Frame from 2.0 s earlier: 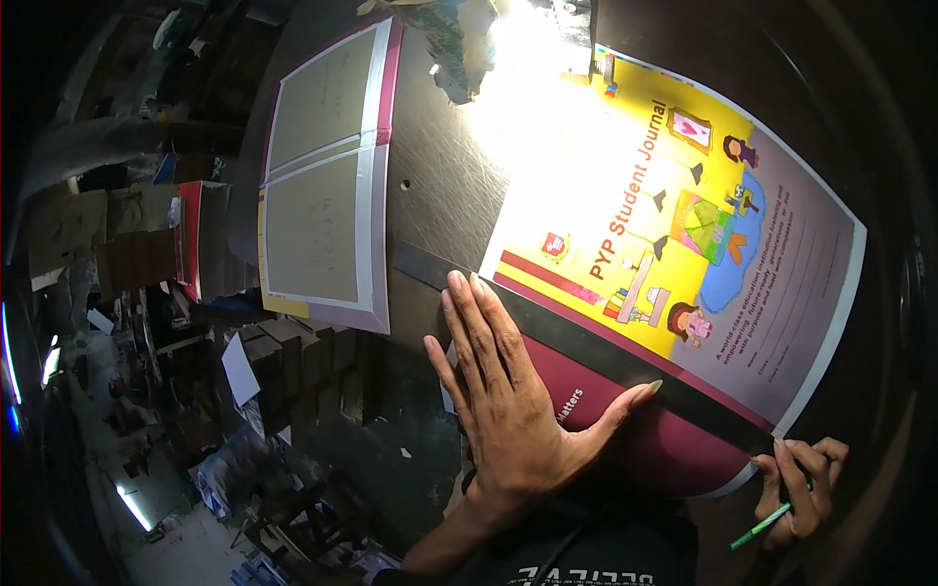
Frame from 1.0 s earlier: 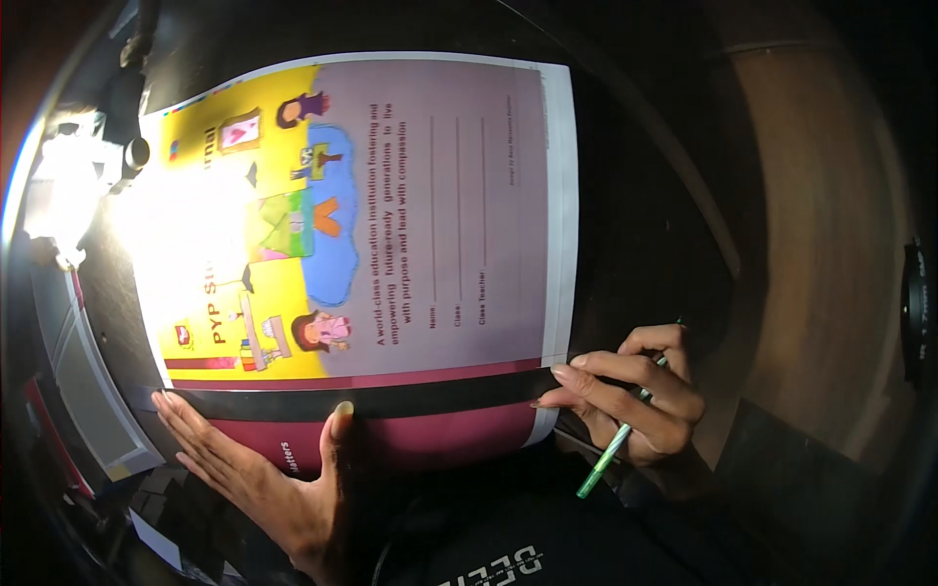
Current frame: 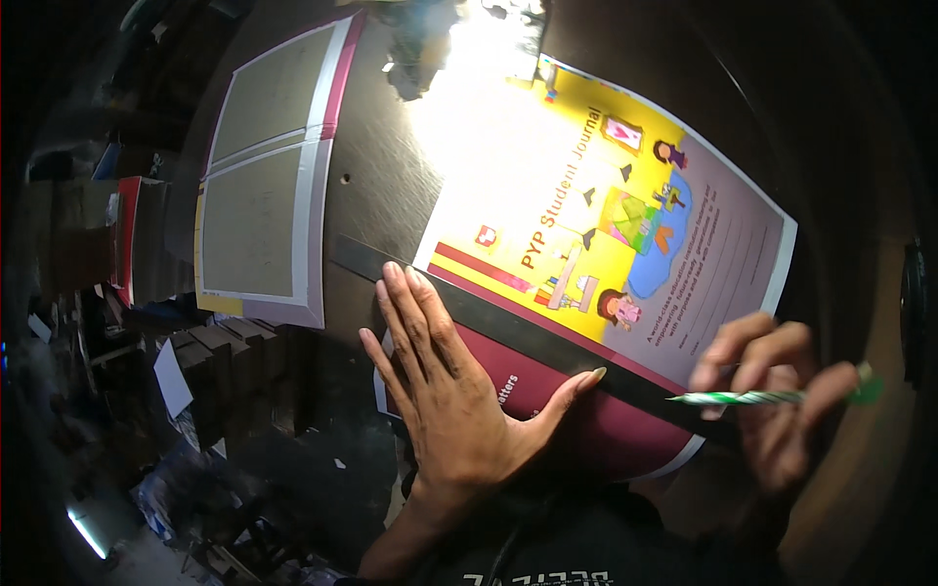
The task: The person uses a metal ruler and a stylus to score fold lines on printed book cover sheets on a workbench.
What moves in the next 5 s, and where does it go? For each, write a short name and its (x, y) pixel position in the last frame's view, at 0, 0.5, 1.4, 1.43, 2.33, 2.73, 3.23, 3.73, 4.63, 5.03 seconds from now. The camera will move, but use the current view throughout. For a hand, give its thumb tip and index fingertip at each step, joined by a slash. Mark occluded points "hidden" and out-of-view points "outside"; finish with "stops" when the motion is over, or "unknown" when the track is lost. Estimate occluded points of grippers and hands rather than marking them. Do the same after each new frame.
long metal ruler: (533, 341) (511, 323) (530, 325) (533, 328) hidden hidden (529, 325) (524, 323) (513, 321) (538, 340)
green and white pen: (769, 397) (588, 216) (664, 171) (705, 179) (773, 391) (772, 395) (638, 285) (551, 245) (579, 252) (713, 371)
left hand: (577, 379)/(418, 271) (589, 387)/(424, 278) (598, 384)/(434, 272) (598, 381)/(433, 271) unknown
right hand: (825, 410)/(767, 399) (502, 282)/(500, 253) (584, 228)/(600, 199) (638, 201)/(654, 173) (697, 402)/(721, 386) (693, 400)/(727, 385) (538, 309)/(521, 277) (473, 268)/(461, 248) (489, 283)/(481, 263) (635, 373)/(638, 360)

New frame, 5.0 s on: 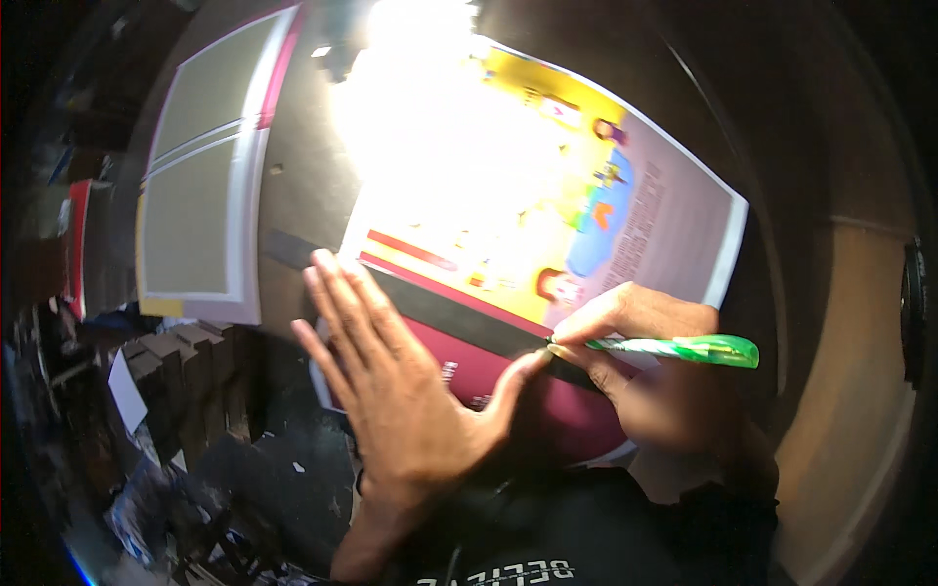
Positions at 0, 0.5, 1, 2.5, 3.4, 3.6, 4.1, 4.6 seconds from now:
long metal ruler: (472, 325) (453, 352) (483, 312) (516, 320) (755, 153) (760, 148) (792, 177) (792, 177)
green and white pen: (657, 347) (746, 414) (584, 279) (309, 185) (802, 374) (802, 254) hidden hidden
printed student journal cover sheet: (506, 278) (506, 278) (506, 278) (506, 278) (534, 235) (539, 211) (560, 209) (539, 204)
left hand: (519, 359)/(345, 260) (472, 344)/(336, 255) (530, 348)/(372, 250) (544, 354)/(363, 255) (487, 278)/(399, 173) (471, 193)/(434, 107) (447, 264)/(434, 207) (413, 177)/(374, 124)
right hand: (574, 353)/(575, 340) (685, 405)/(695, 397) (563, 319)/(558, 313) (377, 246)/(351, 209) (792, 335)/(796, 320) (797, 245)/(797, 237) (634, 436)/(637, 421) (617, 413)/(617, 407)

